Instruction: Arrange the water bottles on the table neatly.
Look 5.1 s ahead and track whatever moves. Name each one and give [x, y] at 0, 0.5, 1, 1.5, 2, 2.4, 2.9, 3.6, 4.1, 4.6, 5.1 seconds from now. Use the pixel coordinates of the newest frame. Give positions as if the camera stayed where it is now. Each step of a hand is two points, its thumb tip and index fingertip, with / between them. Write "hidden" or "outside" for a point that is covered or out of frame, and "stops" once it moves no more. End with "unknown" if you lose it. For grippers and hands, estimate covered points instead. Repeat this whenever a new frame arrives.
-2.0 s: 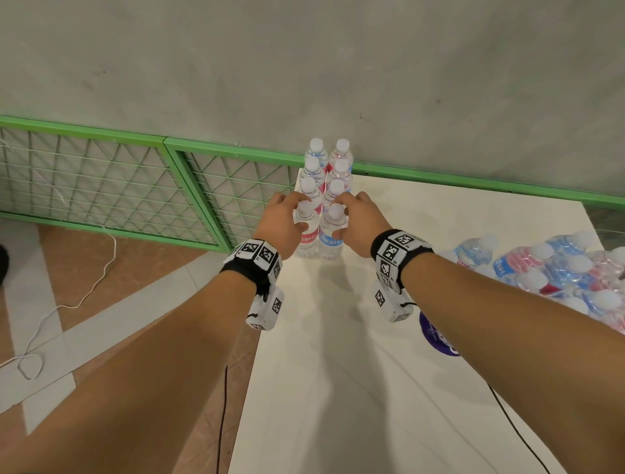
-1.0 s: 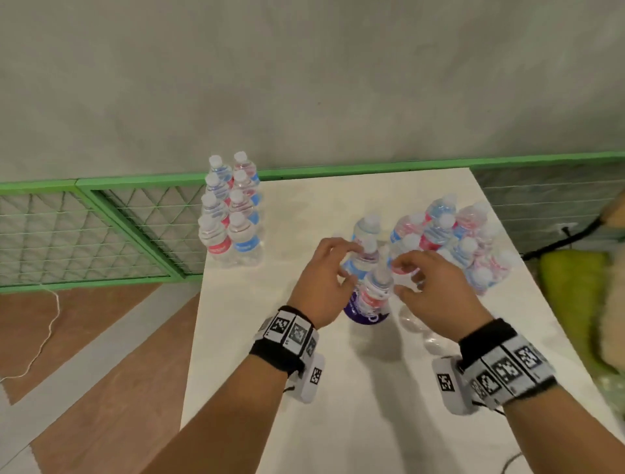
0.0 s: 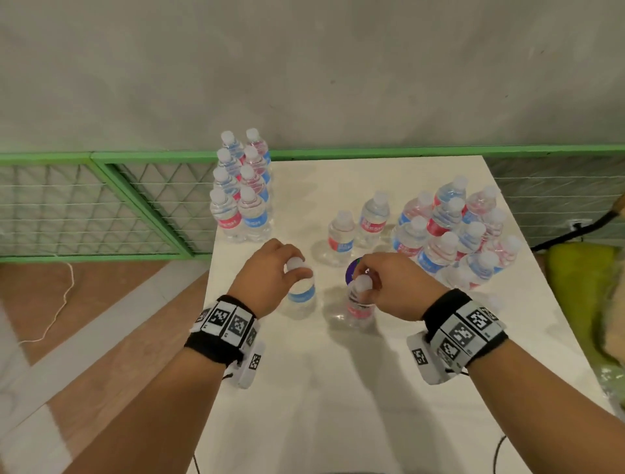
small water bottle: [300, 284] [228, 279] [227, 276] [223, 245] [221, 239] [219, 238] [219, 232] stops
small water bottle: [360, 301] [262, 280] [259, 276] [250, 245] [248, 237] [247, 237] [249, 231] stops
small water bottle: [341, 237] [341, 237] [341, 237] [341, 237] [341, 237] [341, 237] [341, 237] [345, 231] [312, 267] [225, 288] [217, 280]
small water bottle: [373, 218] [373, 218] [373, 218] [373, 218] [373, 218] [373, 218] [373, 218] [368, 219] [361, 233] [289, 278] [261, 279]
left hand: [309, 270]/[302, 261] [239, 249]/[208, 260] [225, 278]/[230, 253] [227, 245]/[218, 224] [225, 235]/[213, 218] [220, 235]/[212, 217] [203, 230]/[203, 203] [349, 243]/[351, 209] [319, 275]/[313, 249] [235, 290]/[221, 269] [213, 291]/[208, 253]
right hand: [361, 291]/[359, 282] [249, 272]/[274, 259] [272, 273]/[248, 263] [254, 243]/[239, 225] [251, 235]/[235, 215] [250, 234]/[235, 214] [258, 234]/[254, 203] [378, 228]/[359, 197] [369, 226]/[358, 218] [293, 269]/[277, 262] [266, 291]/[242, 266]

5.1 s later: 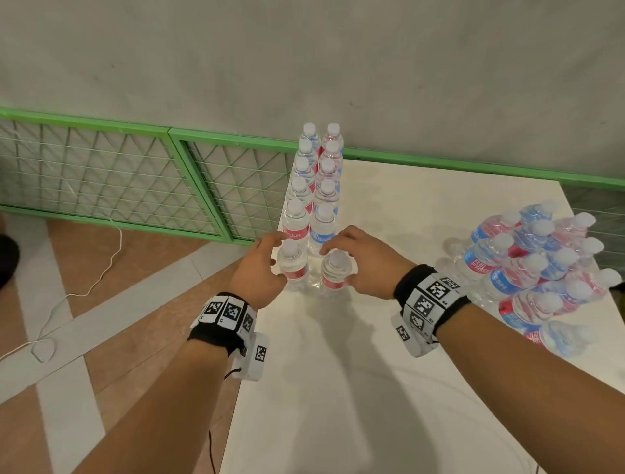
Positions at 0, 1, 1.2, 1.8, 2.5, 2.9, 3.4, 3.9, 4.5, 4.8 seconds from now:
small water bottle: [293, 265] [292, 254] [290, 251] [289, 246] stops
small water bottle: [334, 272] [320, 255] [318, 252] [324, 250] stops
small water bottle: [527, 309] [527, 309] [527, 309] [527, 309] [527, 309] [523, 315] [411, 272] [378, 233] [367, 189] [360, 172]
small water bottle: [557, 339] [557, 339] [557, 339] [557, 339] [557, 339] [567, 346] [460, 298] [405, 232] [390, 186] [381, 169]
left hand: [291, 275]/[289, 238] [298, 258]/[290, 230] [295, 255]/[287, 228] [279, 252]/[281, 219] [541, 318]/[559, 291] [544, 322]/[543, 303] [433, 263]/[417, 249] [391, 225]/[382, 206] [377, 175]/[369, 158] [361, 157]/[365, 143]
right hand: [344, 284]/[324, 255] [325, 257]/[314, 232] [322, 253]/[312, 228] [334, 255]/[335, 222] [577, 337]/[587, 313] [576, 354]/[576, 329] [478, 292]/[478, 278] [413, 223]/[412, 209] [398, 172]/[397, 163] [388, 157]/[386, 144]

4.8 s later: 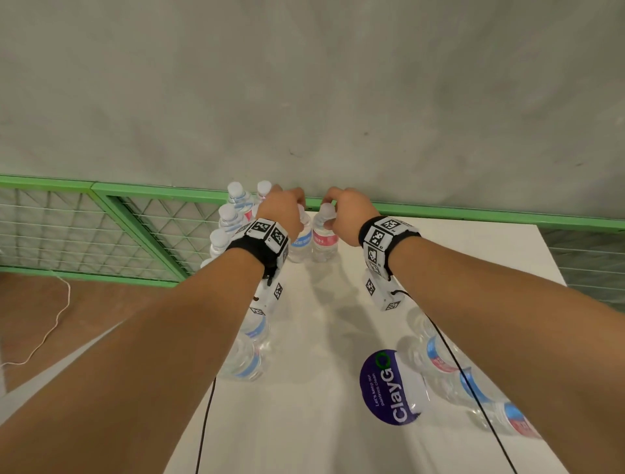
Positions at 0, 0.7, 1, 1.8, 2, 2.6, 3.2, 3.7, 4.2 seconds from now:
small water bottle: [300, 237] [299, 227] [299, 226] [299, 212] stops
small water bottle: [324, 234] [320, 221] [320, 220] [325, 214] stops
small water bottle: [458, 349] [458, 349] [458, 349] [458, 349] [458, 349] [378, 347] [320, 324] [315, 296] [300, 258]
small water bottle: [566, 428] [566, 428] [566, 428] [566, 428] [504, 393] [446, 371] [363, 325] [342, 292] [325, 255]
left hand: [296, 223]/[301, 206] [290, 200]/[305, 191] [287, 200]/[302, 184] [462, 355]/[485, 331] [468, 371]/[491, 332] [405, 332]/[377, 320] [337, 309]/[330, 287] [314, 277]/[323, 264] [298, 234]/[305, 226]
right hand: [328, 222]/[327, 206] [328, 211]/[319, 191] [330, 210]/[319, 190] [513, 342]/[514, 323] [519, 408]/[502, 367] [455, 365]/[455, 345] [350, 324]/[361, 289] [349, 294]/[337, 268] [331, 250]/[319, 230]

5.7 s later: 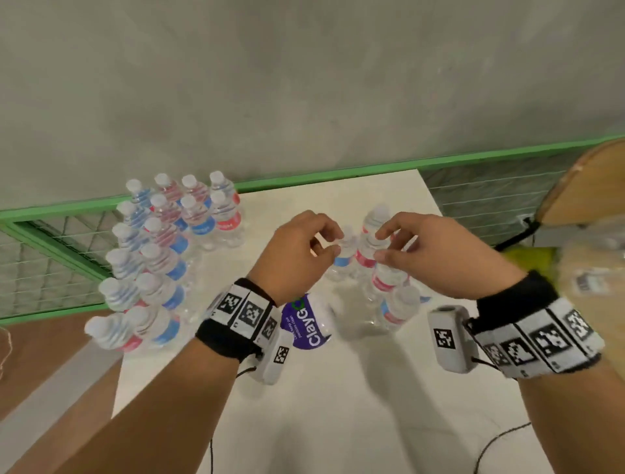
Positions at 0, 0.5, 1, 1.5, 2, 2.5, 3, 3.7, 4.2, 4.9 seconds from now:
small water bottle: [386, 279] [386, 279] [366, 296] [274, 300] [238, 296] [235, 287] [217, 265] [204, 251] [202, 251] [198, 242]
small water bottle: [396, 308] [418, 314] [417, 319] [360, 307] [268, 282] [259, 274] [245, 257] [229, 242] [228, 240] [228, 236]
left hand: [336, 249]/[341, 238] [389, 289]/[409, 250] [385, 305]/[385, 288] [283, 285]/[267, 277] [245, 273]/[218, 265] [222, 273]/[226, 260] [202, 246]/[201, 231] [191, 235]/[189, 221] [188, 236]/[190, 219] [204, 228]/[202, 216]
right hand: [374, 254]/[377, 240] [418, 324]/[412, 290] [420, 325]/[412, 300] [363, 299]/[357, 281] [267, 272]/[258, 261] [264, 271]/[245, 258] [248, 256]/[229, 238] [232, 239]/[219, 222] [225, 234]/[219, 216] [248, 249]/[251, 237]

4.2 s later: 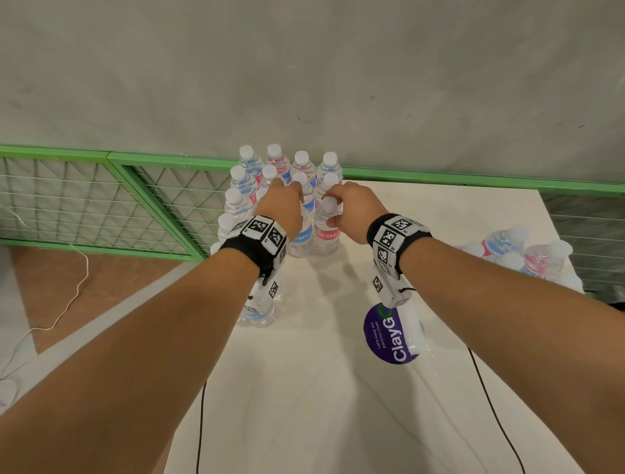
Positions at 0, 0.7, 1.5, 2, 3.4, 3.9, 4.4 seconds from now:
small water bottle: hidden hidden hidden [498, 312] [321, 316] [317, 288] [306, 261]
small water bottle: [569, 326] [569, 326] [556, 337] [567, 352] [362, 322] [348, 287] [332, 257]
left hand: [294, 215]/[298, 197] [328, 213]/[326, 200] [548, 304]/[567, 254] [505, 324]/[534, 316] [334, 309]/[315, 288] [314, 277]/[317, 255] [297, 242]/[304, 227]
right hand: [332, 221]/[328, 201] [371, 246]/[372, 233] [588, 361]/[599, 314] [583, 371]/[609, 351] [366, 310]/[369, 300] [346, 285]/[349, 265] [330, 255]/[336, 232]

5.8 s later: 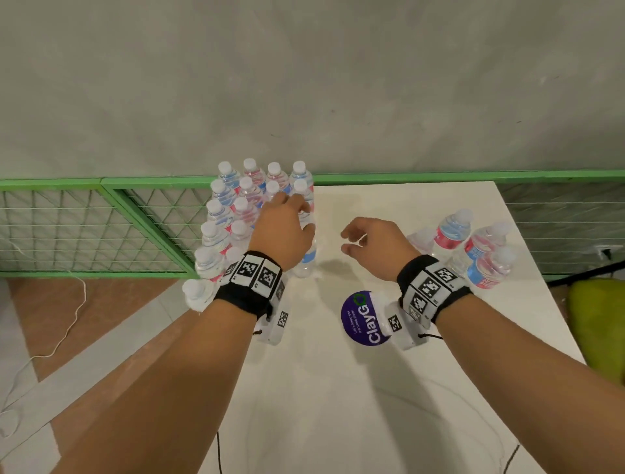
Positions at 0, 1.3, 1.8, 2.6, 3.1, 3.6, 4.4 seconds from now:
small water bottle: [422, 240] [360, 316] [290, 307] [272, 278] stops
small water bottle: [487, 271] [443, 308] [334, 316] [309, 284] [301, 275] stops
left hand: [311, 224]/[307, 208] [363, 307]/[366, 291] [292, 299]/[288, 284] [273, 266]/[268, 247] [257, 262]/[267, 251] [260, 262]/[271, 244] [262, 264]/[272, 245]
right hand: [345, 246]/[345, 236] [452, 300]/[455, 283] [335, 310]/[334, 297] [308, 278]/[308, 263] [290, 273]/[294, 252] [306, 273]/[285, 257] [297, 276]/[286, 250]

